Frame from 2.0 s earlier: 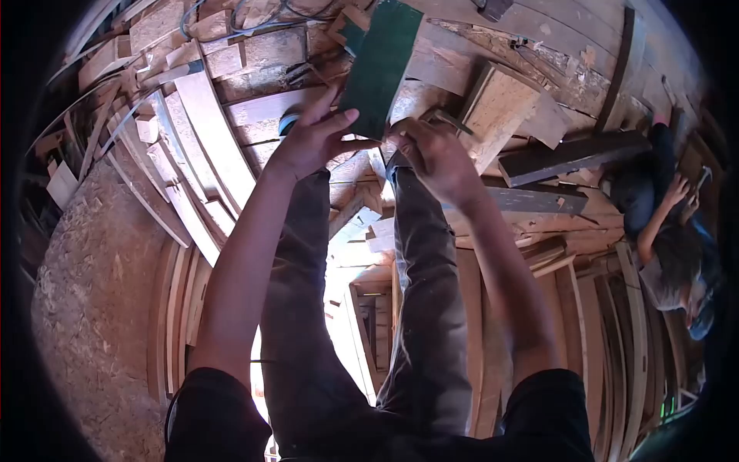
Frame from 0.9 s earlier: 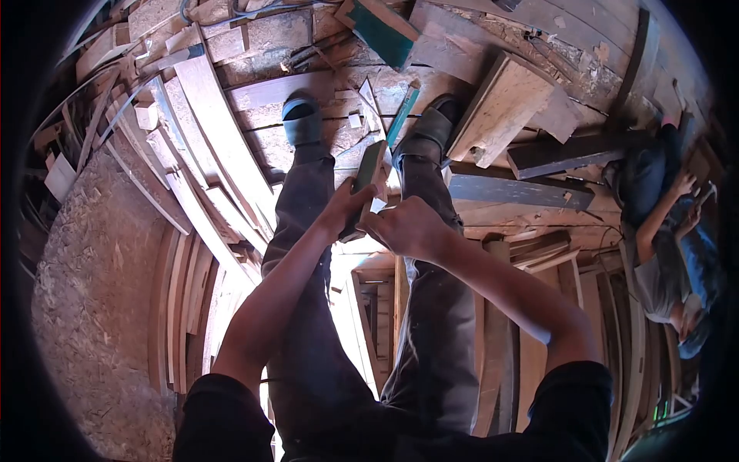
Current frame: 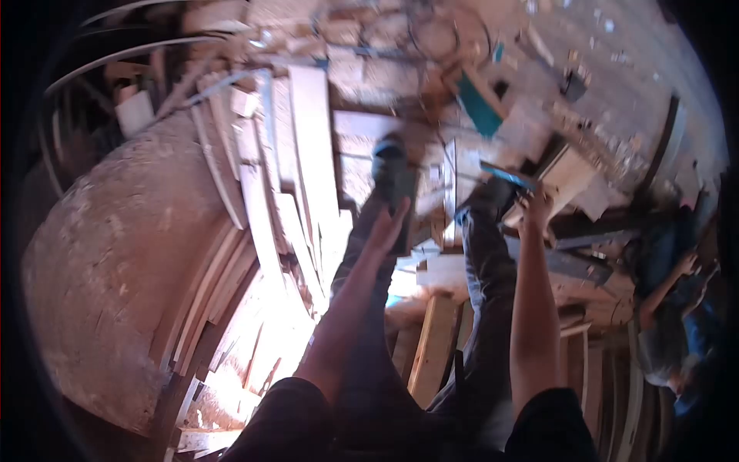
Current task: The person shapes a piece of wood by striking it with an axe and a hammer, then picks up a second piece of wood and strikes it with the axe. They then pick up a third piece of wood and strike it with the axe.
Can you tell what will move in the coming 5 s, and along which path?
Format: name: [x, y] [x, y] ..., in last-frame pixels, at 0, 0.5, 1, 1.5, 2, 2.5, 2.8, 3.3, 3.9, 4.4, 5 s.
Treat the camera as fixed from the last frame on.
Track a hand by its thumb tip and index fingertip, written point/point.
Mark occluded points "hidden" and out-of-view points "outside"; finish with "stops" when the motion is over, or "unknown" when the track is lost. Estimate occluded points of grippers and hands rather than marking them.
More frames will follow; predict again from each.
dark green plywood piece: [400, 202] outside hidden hidden outside [537, 148] [537, 120] [534, 98] [539, 111] [558, 124] [559, 128]
axe with wooden handle: hidden hidden hidden [565, 78] [565, 78] [565, 78] [565, 78] [558, 76] [571, 94] [660, 229] [620, 321]
left hand: [409, 205]/[399, 203] outside/[168, 435] unknown

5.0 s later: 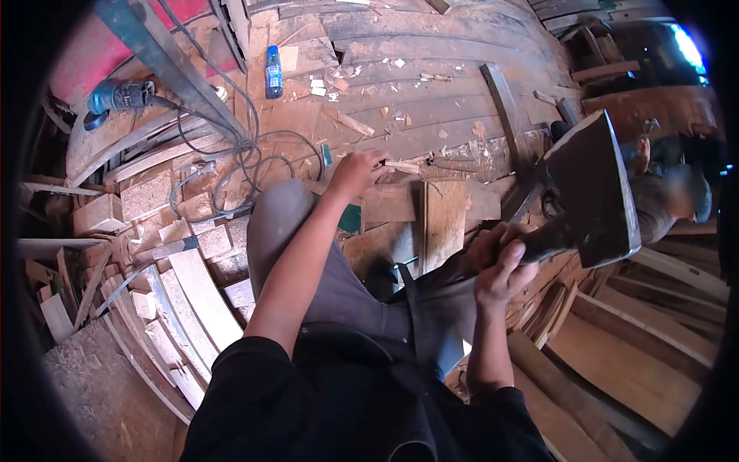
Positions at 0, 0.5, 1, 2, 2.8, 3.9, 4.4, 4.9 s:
dark green plywood piece: [397, 167] [390, 168] [384, 169] [403, 172] [406, 174] [405, 169] [416, 178] [415, 180]
axe with wooden handle: [572, 219] [451, 187] [419, 187] [571, 214] [579, 207] [457, 182] [509, 173] [445, 203]
left hand: [392, 169]/[386, 159] [381, 167]/[380, 156] [384, 164]/[381, 157] [392, 153]/[393, 159] [394, 157]/[394, 162] [390, 151]/[391, 154] [406, 157]/[404, 161] [411, 165]/[408, 163]
right hand: [517, 241]/[500, 243] [437, 217]/[432, 241] [411, 218]/[410, 235] [523, 244]/[501, 225] [537, 241]/[515, 217] [430, 213]/[427, 235] [479, 209]/[465, 220] [434, 226]/[429, 245]

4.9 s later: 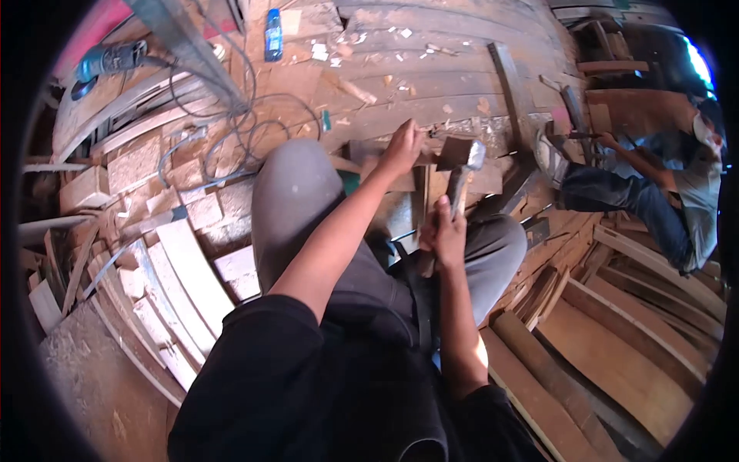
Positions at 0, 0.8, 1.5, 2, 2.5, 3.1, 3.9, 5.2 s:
dark green plywood piece: [423, 150] [421, 147] [431, 152] [434, 160] [405, 138] [416, 138] [404, 139] [384, 151]
axe with wooden handle: [457, 176] [457, 167] [487, 156] [463, 182] [509, 131] [438, 157] [343, 104] [343, 104]
left hand: [419, 134]/[416, 132] [413, 127]/[410, 129] [426, 135]/[420, 126] [432, 139]/[427, 141] [392, 112]/[395, 123] [395, 84]/[407, 112] [397, 99]/[404, 127] [368, 109]/[378, 127]
right hand: [444, 198]/[437, 219] [450, 189]/[445, 211] [473, 189]/[461, 208] [456, 205]/[449, 226] [491, 162]/[489, 176] [443, 185]/[453, 174] [357, 198]/[378, 200] [365, 169]/[388, 132]

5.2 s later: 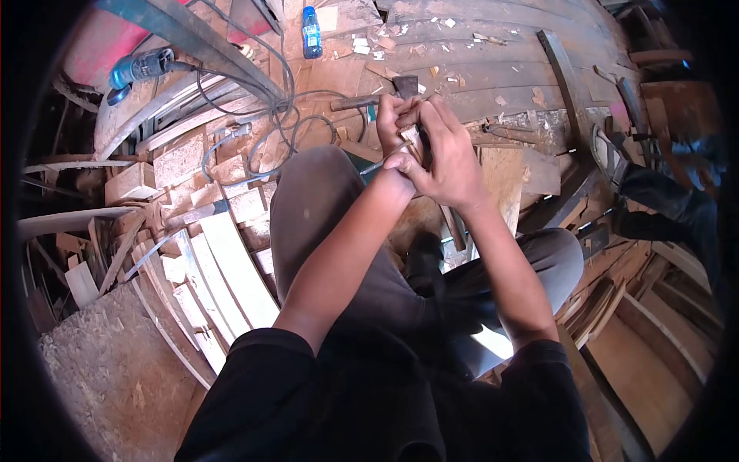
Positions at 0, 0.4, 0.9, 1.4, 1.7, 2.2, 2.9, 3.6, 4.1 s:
dark green plywood piece: [412, 141] [409, 135] [423, 138] [309, 91] [118, 226] hidden hidden hidden hidden
left hand: [395, 96]/[407, 115] [386, 99]/[406, 113] [409, 80]/[417, 103] [249, 55]/[275, 69] [79, 215]/[118, 153] unknown
right hand: [384, 161]/[413, 119] [383, 144]/[408, 118] [480, 77]/[444, 85] [471, 81]/[453, 101] [428, 79]/[417, 100] [388, 76]/[381, 97] [373, 92]/[374, 110] [400, 94]/[393, 87] [405, 133]/[402, 131]

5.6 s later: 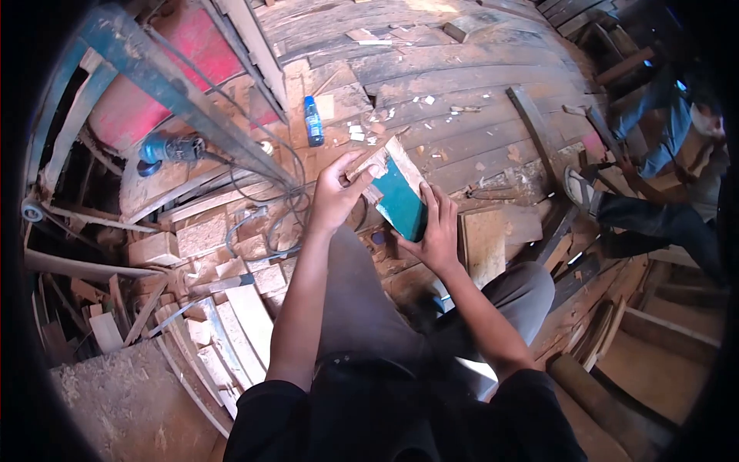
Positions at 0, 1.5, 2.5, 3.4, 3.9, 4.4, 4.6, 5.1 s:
axe with wooden handle: hidden [411, 177] [574, 223] [638, 248] [482, 226] [486, 235] [486, 230] [516, 237]
teal wood piece with bare edge: [394, 192] [359, 223] [424, 221] [421, 220] [423, 224] [429, 219] stops
left hand: [377, 168]/[370, 148] [353, 237]/[355, 213] [421, 233]/[415, 212] [415, 234]/[409, 215] [418, 239]/[416, 218] [423, 231]/[422, 211] stops
right hand: [399, 234]/[429, 185] [414, 175]/[415, 178] [514, 269]/[511, 284] [554, 261]/[542, 275] [468, 266]/[470, 282] [456, 274]/[457, 285] [465, 273]/[469, 291] [469, 269]/[467, 280]

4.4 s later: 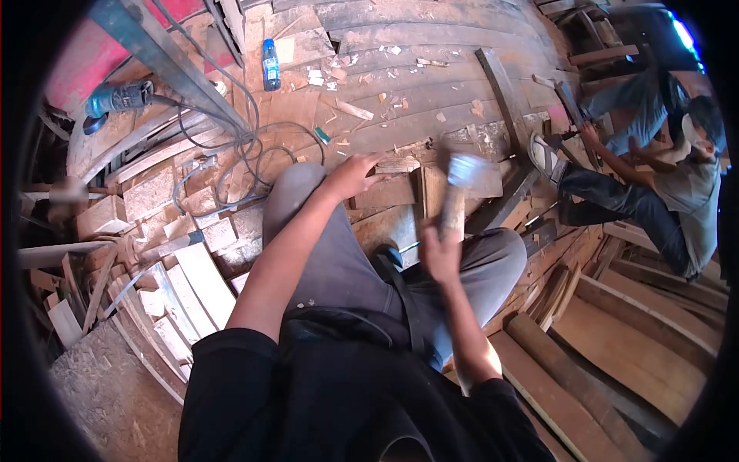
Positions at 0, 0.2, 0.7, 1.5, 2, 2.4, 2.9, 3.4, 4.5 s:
axe with wooden handle: [457, 185] [458, 179] [495, 187] [475, 191] [585, 198] [432, 184] [643, 322] [566, 170] [428, 191]
left hand: [387, 177]/[387, 156] [387, 179]/[388, 158] [384, 179]/[386, 158] [376, 180]/[382, 160] [383, 181]/[388, 161] [381, 178]/[384, 159] [380, 181]/[384, 161] [382, 184]/[388, 165] [391, 147]/[386, 153]
right hand: [425, 224]/[425, 236] [434, 223]/[438, 243] [443, 219]/[440, 230] [434, 227]/[430, 240] [512, 229]/[506, 246] [418, 230]/[419, 247] [583, 261]/[563, 261] [501, 213]/[499, 234] [409, 236]/[414, 252]

